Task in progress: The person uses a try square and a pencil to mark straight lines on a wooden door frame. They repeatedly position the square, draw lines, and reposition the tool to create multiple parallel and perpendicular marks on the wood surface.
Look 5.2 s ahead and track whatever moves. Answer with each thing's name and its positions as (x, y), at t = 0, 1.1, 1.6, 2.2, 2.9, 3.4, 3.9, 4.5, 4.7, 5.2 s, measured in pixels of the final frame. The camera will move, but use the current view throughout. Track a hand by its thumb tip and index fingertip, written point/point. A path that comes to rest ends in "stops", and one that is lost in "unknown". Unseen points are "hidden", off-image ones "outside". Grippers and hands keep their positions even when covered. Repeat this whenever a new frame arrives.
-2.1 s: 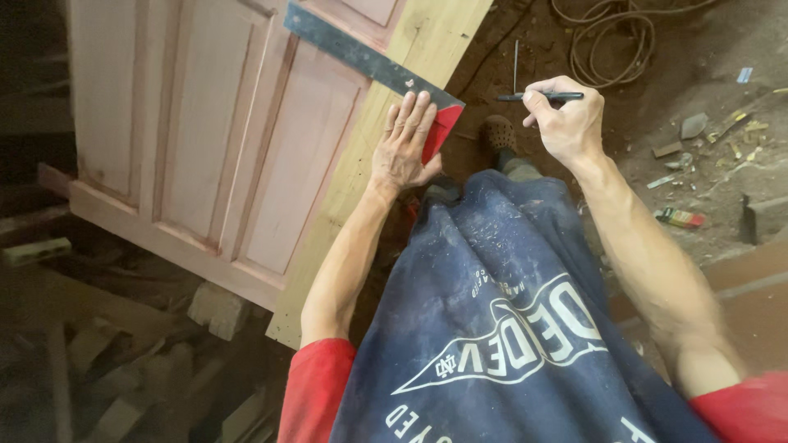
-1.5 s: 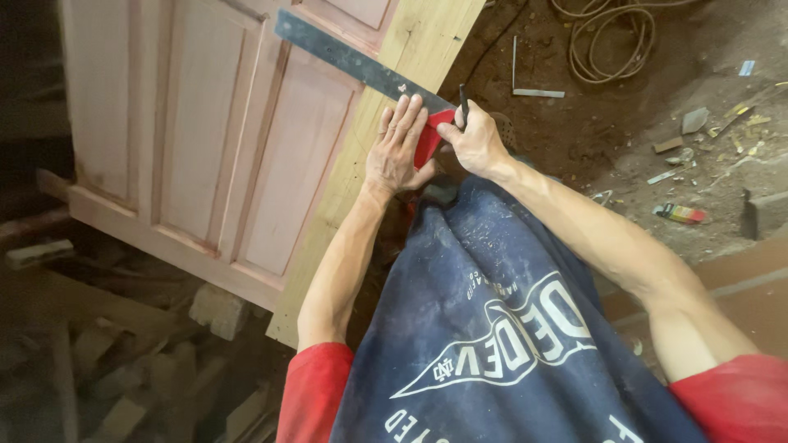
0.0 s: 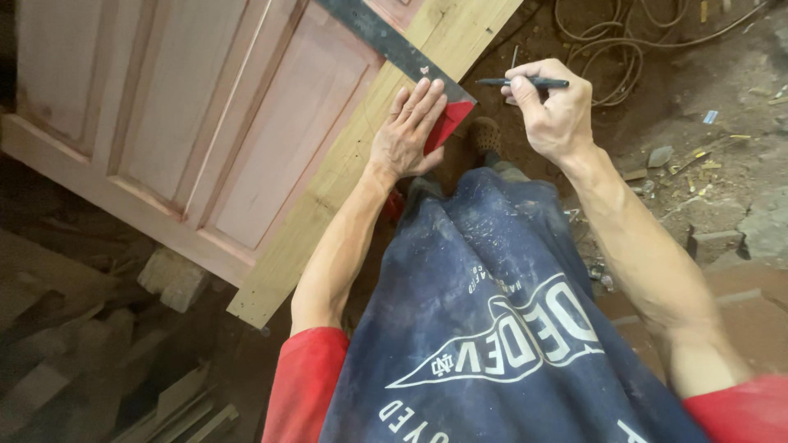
try square with red handle: (409, 58) (410, 54) (404, 40) (415, 51) outside outside outside outside outside outside
black marking pencil: (524, 82) (487, 73) (474, 53) (496, 103) outside outside outside outside outside outside
left hand: (439, 150)/(441, 94) (443, 146)/(442, 90) (446, 145)/(444, 88) (445, 147)/(437, 88) outside outside outside outside outside outside
right hand: (514, 79)/(511, 78) (481, 70)/(476, 65) (473, 56)/(468, 54) (459, 114)/(477, 122) outside outside outside outside outside outside

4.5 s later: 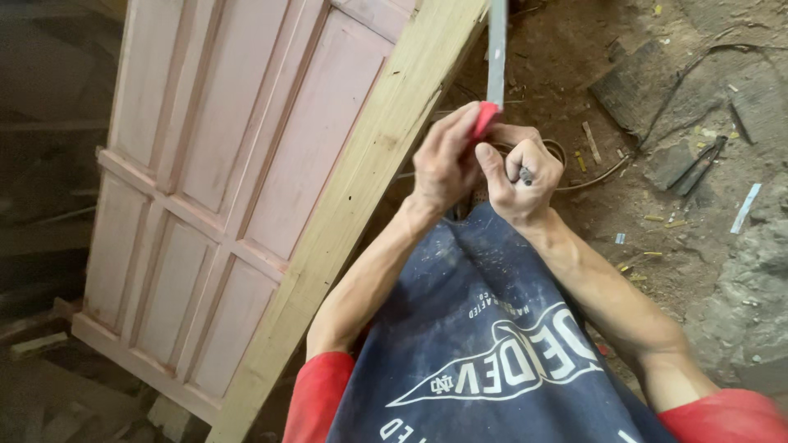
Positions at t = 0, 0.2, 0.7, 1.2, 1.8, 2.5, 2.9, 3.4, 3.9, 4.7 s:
try square with red handle: (496, 68) (449, 62) (436, 90) (431, 100) (429, 92) (431, 86) (428, 85) (434, 85) (434, 84) (439, 77)
black marking pencil: (526, 176) (558, 145) (580, 81) (550, 90) (509, 75) (491, 74) (487, 81) (536, 80) (502, 69) (528, 47)
left hand: (481, 136)/(472, 109) (397, 102)/(393, 94) (372, 73)/(375, 78) (372, 80)/(373, 86) (375, 76)/(372, 84) (379, 76)/(377, 79) (378, 76)/(376, 80) (379, 70)/(379, 76) (380, 70)/(379, 75) (383, 64)/(382, 71)
right hand: (483, 148)/(511, 170) (526, 114)/(528, 135) (553, 55)/(552, 82) (566, 69)/(543, 83) (496, 63)/(500, 64) (477, 62)/(481, 68) (475, 75)/(476, 80) (521, 70)/(525, 75) (492, 61)/(491, 64) (516, 39)/(517, 44)

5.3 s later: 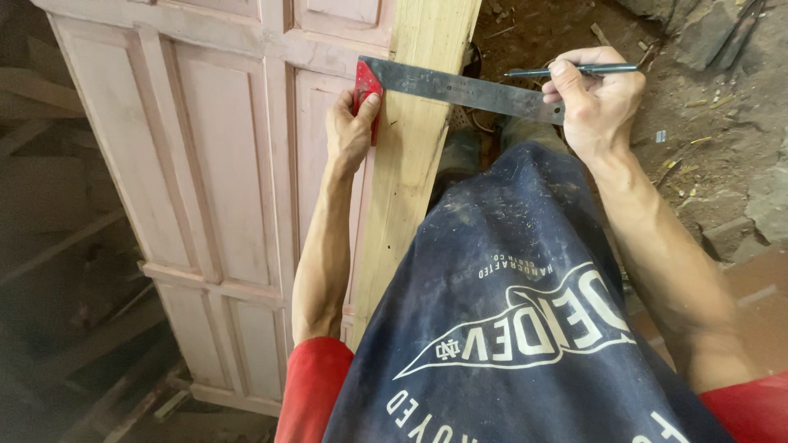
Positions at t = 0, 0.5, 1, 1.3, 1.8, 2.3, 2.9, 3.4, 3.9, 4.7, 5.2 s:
try square with red handle: (441, 86) (436, 86) (441, 83) (437, 86) (437, 86) (441, 83) (439, 78) (448, 86) (467, 50) outside outside
black marking pencil: (571, 70) (484, 67) (551, 47) (535, 63) (502, 60) (548, 47) (525, 57) (578, 45) (563, 4) outside outside
left hand: (375, 95)/(374, 97) (376, 95)/(375, 96) (376, 93)/(375, 97) (376, 96)/(374, 96) (377, 97)/(375, 99) (378, 94)/(376, 95) (377, 88)/(375, 87) (379, 93)/(376, 96) (405, 59)/(408, 63) outside outside
right hand: (557, 61)/(559, 63) (476, 62)/(474, 69) (536, 42)/(538, 45) (520, 56)/(523, 58) (484, 56)/(485, 59) (532, 46)/(532, 51) (514, 53)/(512, 51) (564, 33)/(563, 37) outside outside outside

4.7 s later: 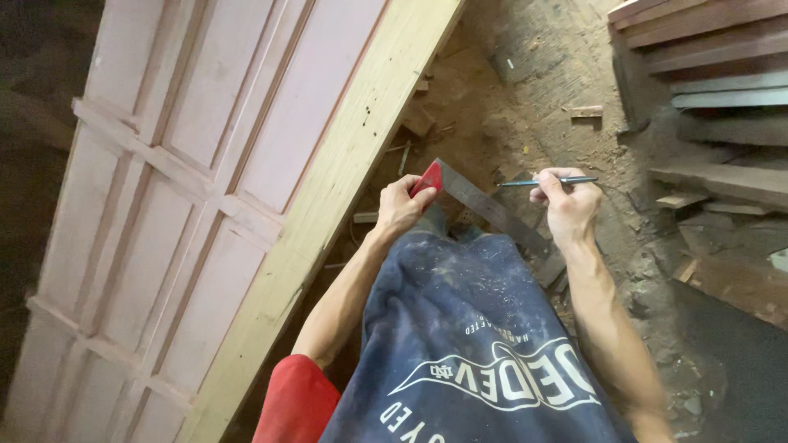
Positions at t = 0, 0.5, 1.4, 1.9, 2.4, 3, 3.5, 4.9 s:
try square with red handle: (478, 202) (442, 54) (440, 29) (440, 26) (431, 24) (429, 19) (441, 36) (439, 17)
black marking pencil: (548, 182) (551, 92) outside outside outside outside outside outside
left hand: (432, 189)/(425, 182) (389, 51)/(386, 48) (386, 13)/(385, 17) (387, 7)/(384, 15) (385, 13)/(381, 20) (391, 15)/(384, 21) (383, 14)/(381, 20) (389, 3)/(388, 7)
right hand: (543, 172)/(542, 173) (545, 83)/(544, 88) outside outside outside outside outside outside

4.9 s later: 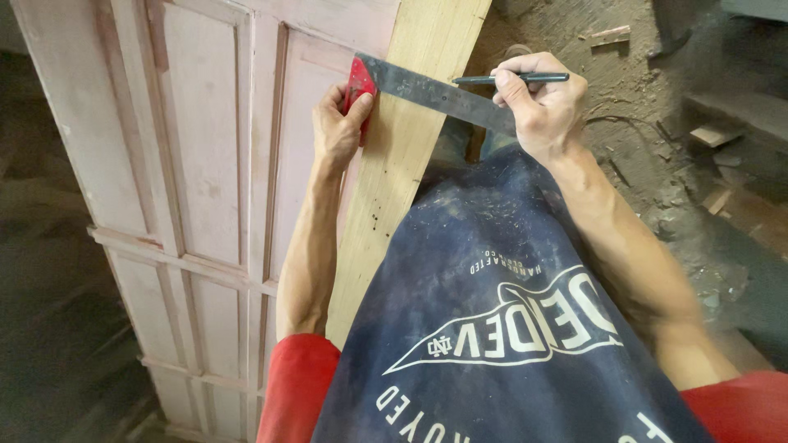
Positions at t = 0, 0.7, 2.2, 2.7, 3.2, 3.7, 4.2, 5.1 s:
try square with red handle: (428, 92) (433, 99) (453, 120) (450, 127) (460, 115) (476, 109) (453, 110) (358, 36)
black marking pencil: (511, 79) (564, 62) (632, 70) (614, 79) (633, 89) (640, 58) (568, 44) (567, 58)
left hand: (368, 95)/(366, 92) (367, 97)/(364, 97) (393, 113)/(388, 103) (391, 121)/(385, 110) (399, 117)/(392, 108) (417, 122)/(403, 112) (396, 134)/(386, 125) (329, 111)/(334, 107)
right hand: (502, 72)/(502, 71) (552, 57)/(555, 59) (633, 57)/(631, 61) (614, 67)/(612, 71) (634, 81)/(629, 82) (637, 57)/(631, 58) (560, 33)/(561, 33) (582, 11)/(562, 37)

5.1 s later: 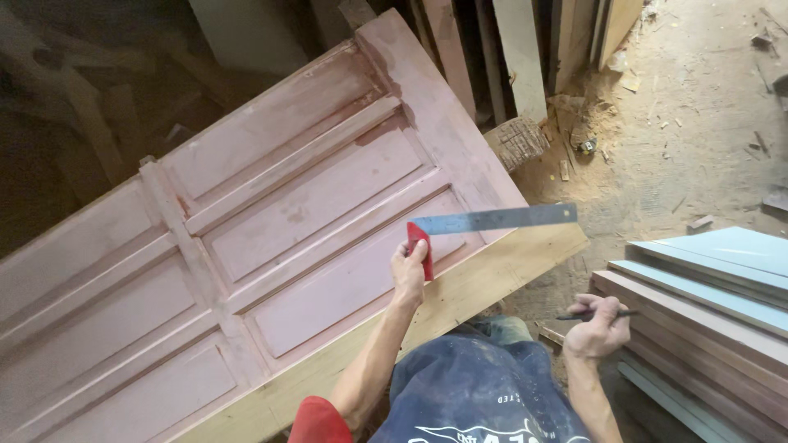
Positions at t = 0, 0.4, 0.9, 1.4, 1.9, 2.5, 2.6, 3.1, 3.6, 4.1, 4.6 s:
try square with red handle: (474, 221) (429, 205) (434, 216) (457, 248) (506, 295) (496, 275) (487, 260) (421, 237) (420, 209) (431, 152) (338, 74)
black marking pencil: (596, 315) (554, 273) (511, 261) (590, 288) (590, 389) (589, 358) (583, 348) (525, 262) (493, 192) (485, 115) (419, 26)
left hand: (422, 241)/(423, 242) (384, 247)/(387, 248) (387, 257)/(390, 257) (398, 265)/(398, 265) (473, 274)/(468, 268) (439, 263)/(439, 261) (424, 263)/(425, 262) (377, 272)/(378, 271) (382, 241)/(376, 237) (380, 189)/(355, 173) (305, 93)/(286, 85)
right hand: (616, 298)/(596, 303) (542, 263)/(535, 270) (498, 253)/(497, 262) (582, 275)/(574, 285) (587, 372)/(573, 374) (582, 339)/(577, 345) (582, 327)/(577, 332) (527, 234)/(517, 238) (497, 155)/(492, 164) (489, 98)/(475, 86) (415, 31)/(417, 24)

